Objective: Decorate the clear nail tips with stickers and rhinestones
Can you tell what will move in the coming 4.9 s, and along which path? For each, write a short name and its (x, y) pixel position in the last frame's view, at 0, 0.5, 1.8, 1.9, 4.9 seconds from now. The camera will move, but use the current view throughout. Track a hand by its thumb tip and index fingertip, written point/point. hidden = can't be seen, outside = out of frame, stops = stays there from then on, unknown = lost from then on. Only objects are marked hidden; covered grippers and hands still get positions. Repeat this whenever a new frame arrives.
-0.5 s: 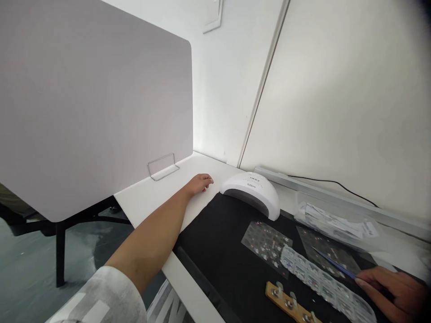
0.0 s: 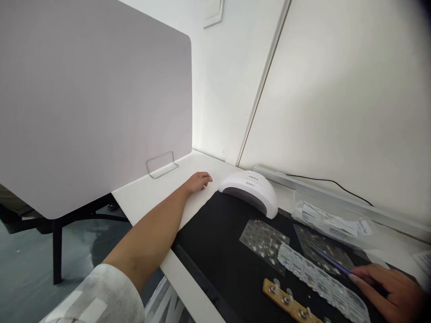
blue tweezers: hidden (334, 262) (340, 254) (339, 254) (350, 264)

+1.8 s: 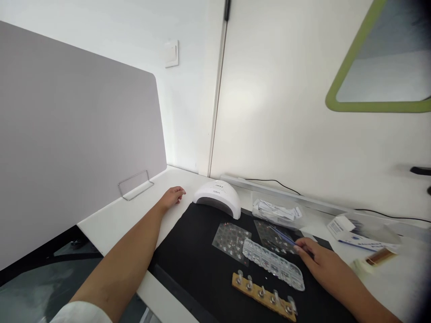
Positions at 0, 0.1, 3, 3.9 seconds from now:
blue tweezers: (286, 238) (286, 238) (293, 244) (291, 244)
left hand: (186, 190)/(185, 194) (186, 189)/(185, 194) (182, 188)/(182, 192) (195, 191)/(198, 184)
right hand: (294, 245)/(295, 248) (294, 244)/(293, 247) (311, 252)/(308, 253) (310, 252)/(309, 253)

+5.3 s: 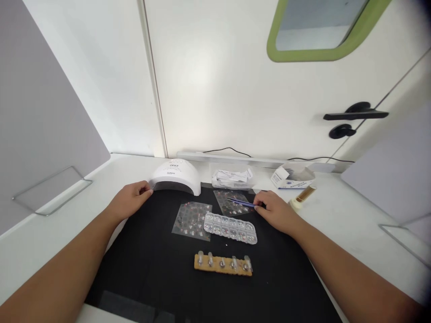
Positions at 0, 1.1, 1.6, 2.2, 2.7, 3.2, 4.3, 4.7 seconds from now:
left hand: (152, 190)/(146, 196) (150, 188)/(150, 178) (149, 188)/(151, 181) (135, 181)/(141, 180) (134, 178)/(138, 187) (138, 180)/(140, 189) (140, 181)/(141, 190) (141, 183)/(142, 191)
right hand: (258, 206)/(257, 208) (255, 206)/(256, 209) (255, 206)/(254, 208) (260, 208)/(250, 202) (256, 207)/(250, 205) (254, 207)/(253, 209) (256, 202)/(254, 203) (254, 203)/(251, 204)

